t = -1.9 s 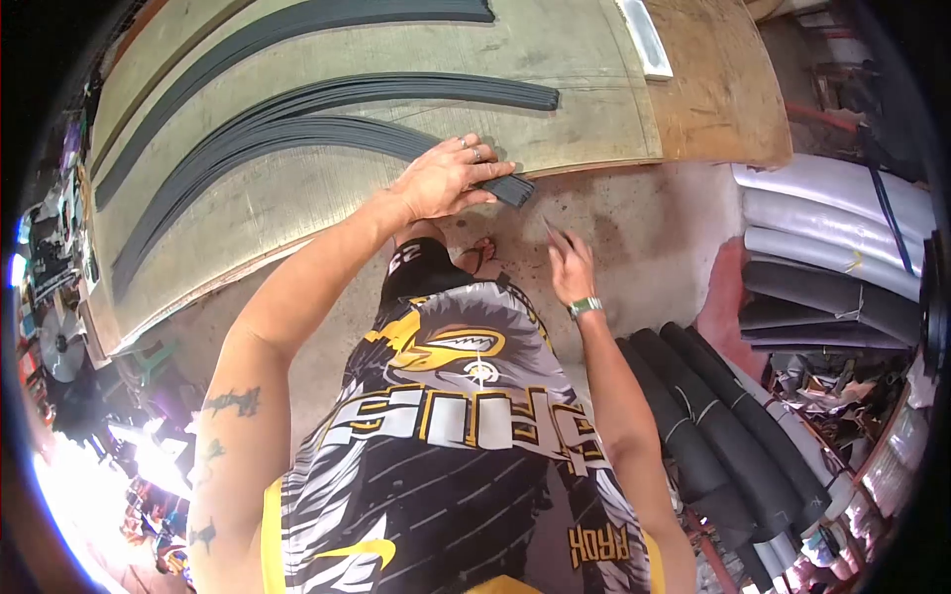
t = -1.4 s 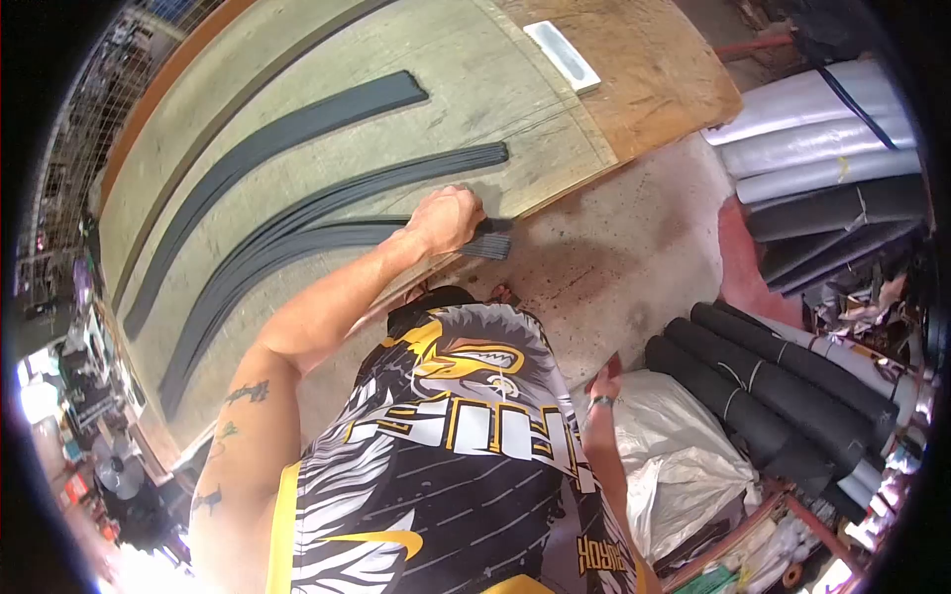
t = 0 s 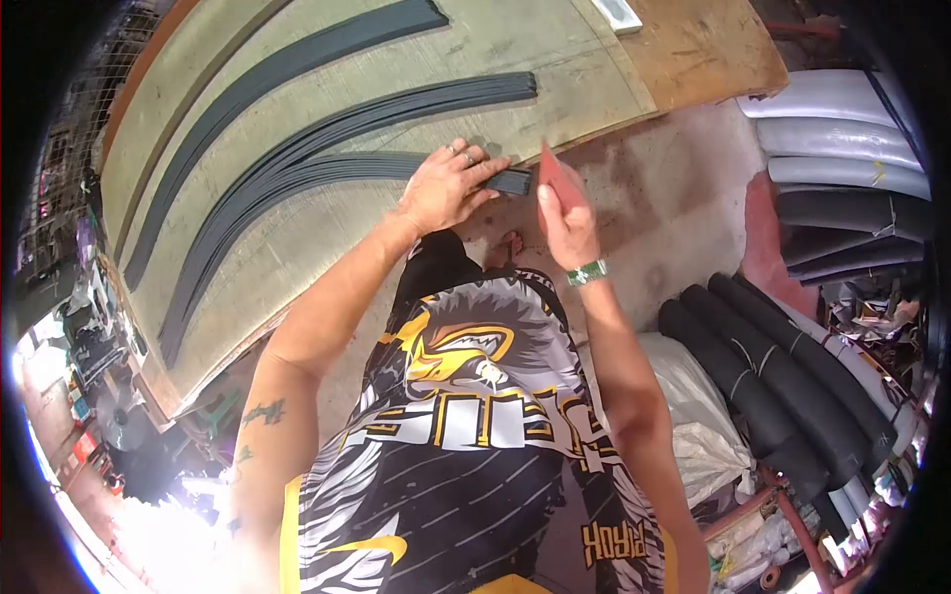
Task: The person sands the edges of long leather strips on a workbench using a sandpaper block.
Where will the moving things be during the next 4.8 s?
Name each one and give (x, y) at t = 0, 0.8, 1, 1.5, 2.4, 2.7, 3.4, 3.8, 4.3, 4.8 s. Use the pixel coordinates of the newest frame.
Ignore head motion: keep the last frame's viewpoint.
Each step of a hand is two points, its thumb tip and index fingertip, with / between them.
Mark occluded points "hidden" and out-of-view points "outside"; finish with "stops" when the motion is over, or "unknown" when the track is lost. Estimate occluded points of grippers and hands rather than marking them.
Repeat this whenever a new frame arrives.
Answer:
red sandpaper block: (559, 178) (536, 178) (536, 170) (566, 191) (545, 178) (551, 179) (559, 182) (569, 184) (543, 179) (544, 169)
bundle of dark leather strips: (305, 174) (304, 173) (298, 176) (290, 179) stops
right hand: (544, 188)/(544, 165) (539, 194)/(534, 169) (531, 186)/(524, 154) (564, 206)/(556, 180) (542, 194)/(534, 167) (545, 199)/(535, 170) (550, 198)/(542, 169) (559, 200)/(552, 172) (541, 198)/(527, 170) (532, 185)/(524, 161)

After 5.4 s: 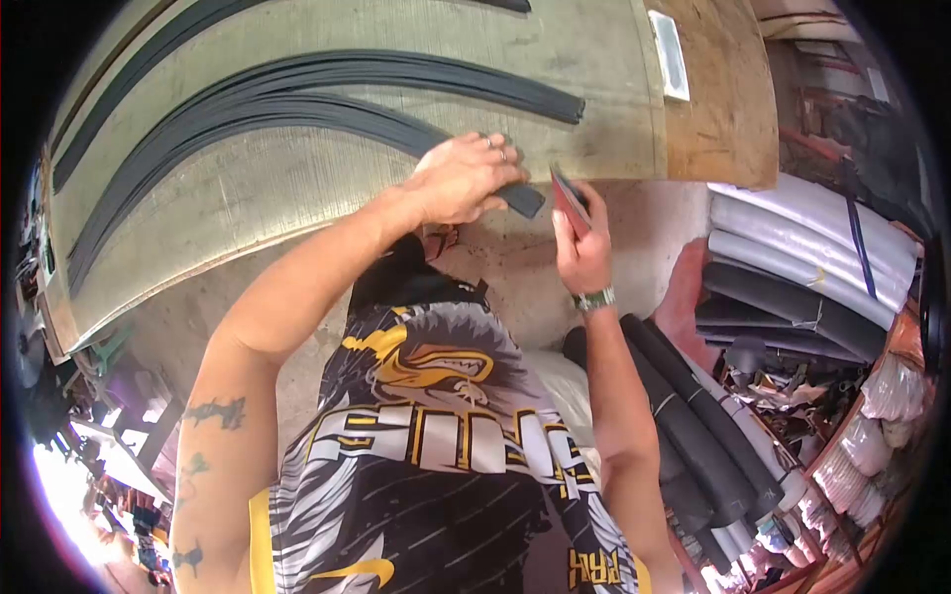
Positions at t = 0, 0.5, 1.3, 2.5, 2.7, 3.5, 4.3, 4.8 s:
red sandpaper block: (571, 200) (560, 223) (569, 198) (571, 222) (560, 203) (571, 210) (563, 224) (566, 194)
right hand: (555, 210)/(554, 183) (556, 228)/(561, 210) (557, 216)/(558, 185) (562, 234)/(561, 213) (553, 221)/(554, 194) (558, 229)/(559, 195) (558, 238)/(554, 212) (554, 229)/(549, 193)

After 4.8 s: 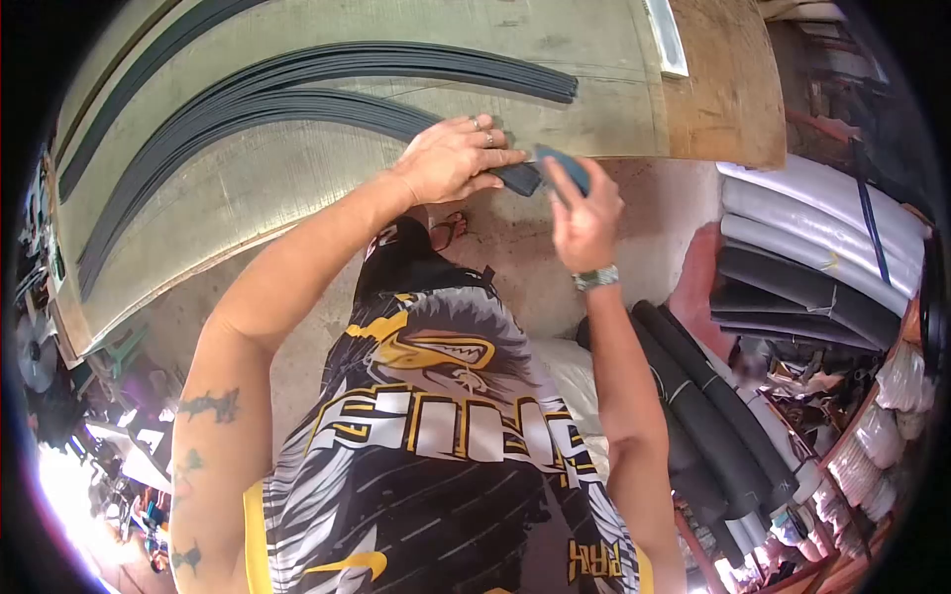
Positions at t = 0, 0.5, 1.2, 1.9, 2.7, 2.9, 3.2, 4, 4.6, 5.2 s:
red sandpaper block: (562, 172) (572, 213) (576, 194) (563, 189) (566, 308) (540, 335) (509, 339) (549, 211) (555, 184) (561, 186)
bundle of dark leather strips: (270, 105) (259, 108) (268, 107) (306, 101) (279, 106) (290, 106) (303, 102) (286, 109) (294, 108) (284, 112)
left hand: (499, 183)/(523, 153) (498, 184)/(522, 152) (498, 181)/(525, 144) (495, 191)/(523, 157) (513, 155)/(497, 151) (516, 133)/(499, 128) (556, 114)/(562, 90) (498, 185)/(506, 154) (501, 187)/(523, 155) (498, 185)/(527, 155)
right hand: (551, 208)/(543, 171) (571, 239)/(562, 197) (559, 220)/(563, 175) (556, 196)/(562, 175) (554, 306)/(556, 304) (530, 332)/(529, 333) (500, 334)/(499, 338) (551, 204)/(533, 196) (540, 203)/(552, 169) (549, 201)/(555, 172)

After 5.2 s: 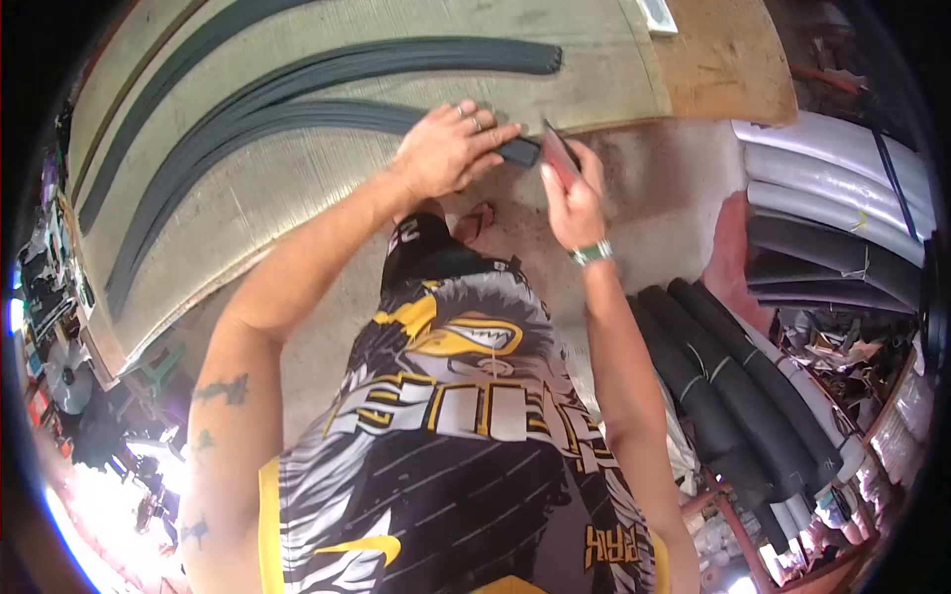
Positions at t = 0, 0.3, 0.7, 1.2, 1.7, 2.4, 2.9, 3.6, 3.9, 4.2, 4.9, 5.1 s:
red sandpaper block: (559, 154) (569, 174) (549, 157) (573, 176) (556, 170) (573, 183) (554, 171) (573, 177) (565, 175) (563, 176) (571, 175) (557, 173)
right hand: (548, 171)/(551, 142) (553, 185)/(556, 169) (538, 172)/(543, 150) (560, 187)/(564, 170) (548, 180)/(552, 160) (563, 195)/(564, 170) (546, 186)/(545, 164) (561, 187)/(560, 157) (558, 184)/(557, 154) (553, 188)/(553, 155) (563, 191)/(562, 163) (554, 186)/(554, 162)

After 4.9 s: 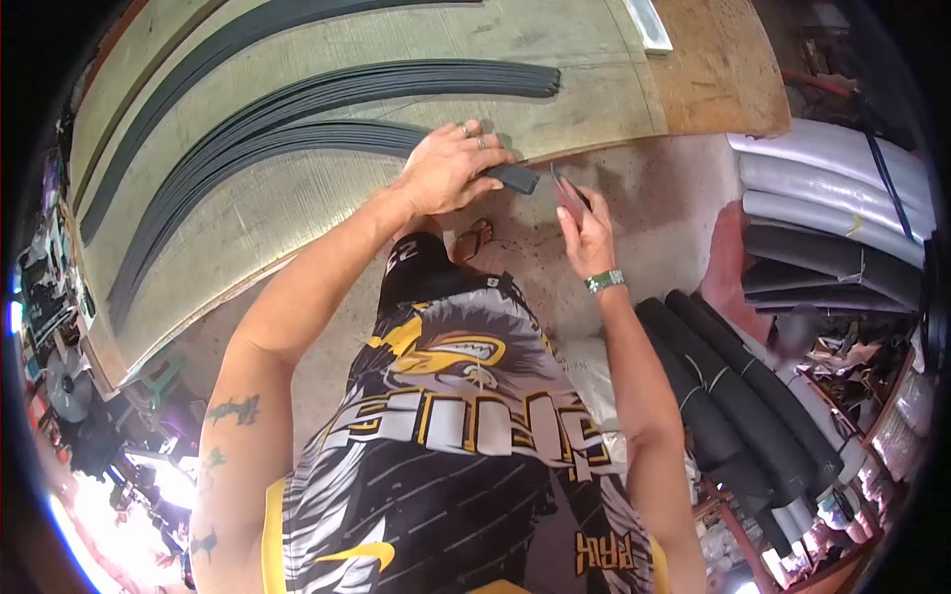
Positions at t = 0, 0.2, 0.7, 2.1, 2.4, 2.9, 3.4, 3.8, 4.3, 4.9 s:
red sandpaper block: (569, 196) (556, 194) (557, 180) (552, 191) (551, 187) (576, 193) (580, 225) (573, 198) (573, 191) (580, 197)
bundle of dark leather strips: (275, 141) (274, 140) (276, 143) (322, 140) (316, 142) (293, 139) (284, 142) (301, 143) (290, 140) (273, 146)
left hand: (495, 186)/(509, 159) (498, 186)/(513, 158) (495, 187)/(511, 159) (503, 188)/(514, 162) (503, 189)/(513, 163) (504, 182)/(507, 158) (522, 146)/(511, 138) (529, 163)/(532, 153) (527, 169)/(531, 159) (527, 170)/(527, 159)
right hand: (562, 212)/(561, 185) (553, 207)/(553, 183) (548, 193)/(546, 162) (546, 207)/(549, 175) (543, 204)/(546, 171) (569, 212)/(579, 181) (567, 226)/(572, 214) (562, 205)/(567, 177) (557, 201)/(564, 166) (563, 205)/(567, 175)

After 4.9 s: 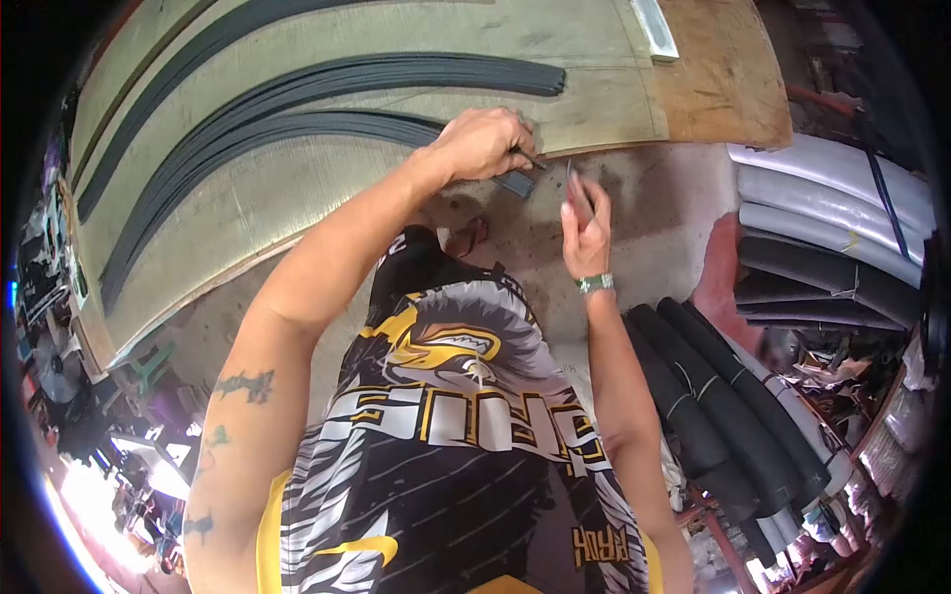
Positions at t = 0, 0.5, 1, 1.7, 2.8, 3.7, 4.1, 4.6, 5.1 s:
red sandpaper block: (578, 196) (557, 181) (572, 189) (559, 174) (571, 198) (564, 183) (578, 198) (550, 163) (577, 188)
right hand: (561, 204)/(567, 174) (542, 192)/(548, 159) (557, 194)/(561, 163) (546, 183)/(549, 150) (561, 206)/(567, 183) (555, 194)/(560, 171) (567, 205)/(571, 183) (539, 177)/(545, 148) (564, 194)/(570, 168)

